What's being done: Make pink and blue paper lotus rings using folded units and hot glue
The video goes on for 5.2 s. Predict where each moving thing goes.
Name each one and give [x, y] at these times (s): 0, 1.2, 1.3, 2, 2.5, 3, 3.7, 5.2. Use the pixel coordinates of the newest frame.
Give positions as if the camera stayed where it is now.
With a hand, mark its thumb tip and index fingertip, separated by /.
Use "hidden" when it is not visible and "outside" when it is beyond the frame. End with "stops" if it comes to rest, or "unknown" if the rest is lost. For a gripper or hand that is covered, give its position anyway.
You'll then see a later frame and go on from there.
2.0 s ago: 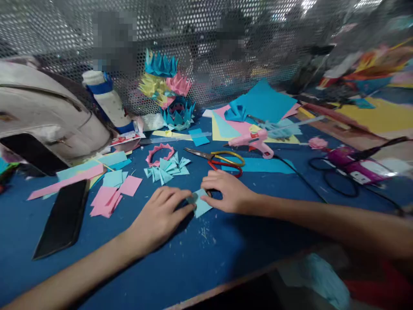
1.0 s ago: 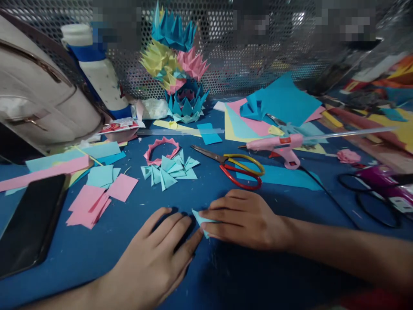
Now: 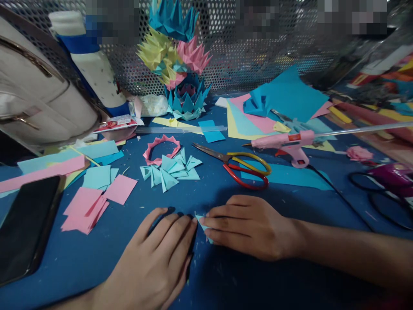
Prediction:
small light blue folding paper: [205, 226] [204, 226] [204, 227] [209, 227] [209, 230] [214, 232] [228, 244] [234, 256]
left hand: [193, 251]/[199, 224] [189, 249]/[201, 220] [189, 249]/[201, 219] [198, 265]/[209, 242] [205, 277]/[215, 244] [200, 277]/[216, 249] [214, 229]/[215, 239] [231, 265]/[228, 242]
right hand: [218, 238]/[205, 232] [217, 240]/[207, 237] [216, 239]/[208, 238] [218, 241]/[209, 234] [215, 241]/[200, 218] [246, 254]/[236, 238] [240, 238]/[241, 254] [245, 279]/[232, 237]

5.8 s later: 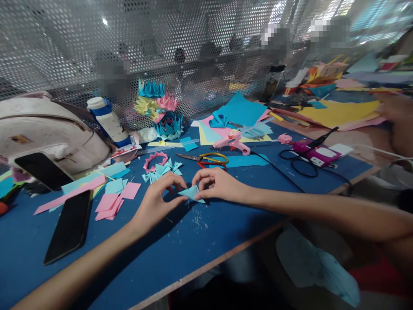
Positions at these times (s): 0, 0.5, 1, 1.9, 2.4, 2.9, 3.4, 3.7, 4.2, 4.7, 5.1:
small light blue folding paper: [192, 194] [191, 205] [190, 202] stops
left hand: [188, 195]/[188, 192] [187, 197]/[191, 203] [179, 212]/[191, 209] [180, 217]/[195, 210] [181, 215]/[195, 211] [180, 213]/[195, 211] [179, 213]/[195, 211] [180, 214]/[195, 212] [180, 228]/[195, 214] [181, 229]/[196, 214] [178, 229]/[195, 213]
right hand: [194, 200]/[195, 188] [198, 198]/[188, 198] [196, 200]/[195, 204] [187, 202]/[190, 200] [187, 202]/[188, 200] [185, 204]/[187, 200] [185, 203]/[186, 200] [185, 202]/[187, 199] [186, 203]/[188, 199] [187, 200]/[190, 196] [200, 208]/[194, 208]

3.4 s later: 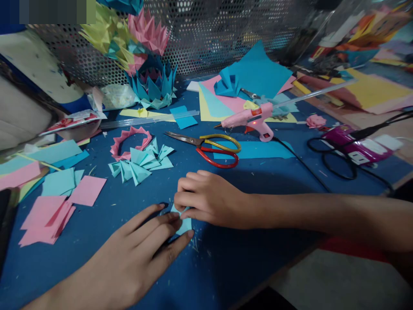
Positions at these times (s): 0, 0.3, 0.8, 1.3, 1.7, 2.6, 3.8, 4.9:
left hand: [168, 247]/[194, 234] [169, 249]/[193, 236] [168, 263]/[193, 239] [171, 264]/[194, 238] [165, 260]/[193, 237] [177, 229]/[185, 230] [159, 280]/[180, 258] [171, 296]/[183, 249]
right hand: [178, 218]/[178, 208] [178, 217]/[179, 207] [178, 217]/[181, 207] [180, 208]/[184, 203] [203, 236]/[192, 229] [203, 242]/[191, 232] [203, 238]/[192, 226] [203, 240]/[190, 226]

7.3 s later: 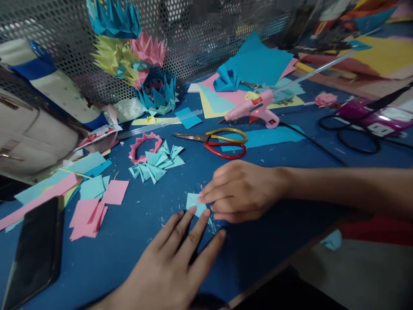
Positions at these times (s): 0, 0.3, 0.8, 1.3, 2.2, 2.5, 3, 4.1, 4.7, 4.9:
left hand: outside/[221, 233] [204, 309]/[209, 226] [205, 290]/[210, 226] [207, 297]/[210, 226] [206, 294]/[213, 228] [201, 294]/[209, 239] [203, 299]/[211, 238] [208, 300]/[212, 235] outside/[214, 226] outside/[216, 228]

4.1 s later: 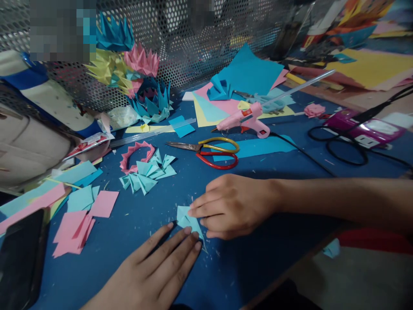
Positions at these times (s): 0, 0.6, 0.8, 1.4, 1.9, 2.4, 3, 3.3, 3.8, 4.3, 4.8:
left hand: outside/[200, 251] outside/[202, 242] outside/[204, 243] outside/[207, 244] outside/[205, 244] outside/[206, 244] outside/[194, 249] outside/[197, 238] outside/[195, 234] [185, 272]/[183, 220] [182, 268]/[191, 238]
right hand: [209, 236]/[207, 223] [207, 237]/[209, 225] [207, 237]/[209, 225] [207, 236]/[204, 227] [208, 237]/[205, 227] [205, 241]/[196, 230] [204, 233]/[194, 229] [203, 233]/[196, 228] [202, 226]/[194, 222] [200, 226]/[196, 222] [194, 225]/[183, 216]

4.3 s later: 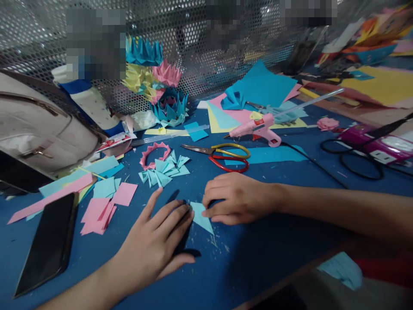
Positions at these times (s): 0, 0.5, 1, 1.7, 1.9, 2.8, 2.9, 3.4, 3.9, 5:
small light blue folding paper: [201, 216] [202, 217] [203, 216] [202, 217] [203, 216] [203, 217] [203, 217] [202, 216] [202, 215] [207, 224]
left hand: [197, 261]/[196, 214] [195, 256]/[203, 231] [206, 286]/[213, 228] [211, 287]/[217, 230] [211, 287]/[216, 230] [206, 289]/[217, 239] [207, 290]/[218, 240] [214, 295]/[215, 228] [214, 293]/[216, 227] [199, 227]/[208, 218]
right hand: [213, 220]/[208, 218] [207, 219]/[197, 211] [215, 212]/[213, 219] [207, 215]/[207, 211] [205, 215]/[208, 211] [205, 215]/[207, 210] [205, 215]/[207, 210] [204, 216]/[207, 210] [230, 229]/[216, 227] [213, 214]/[209, 212]

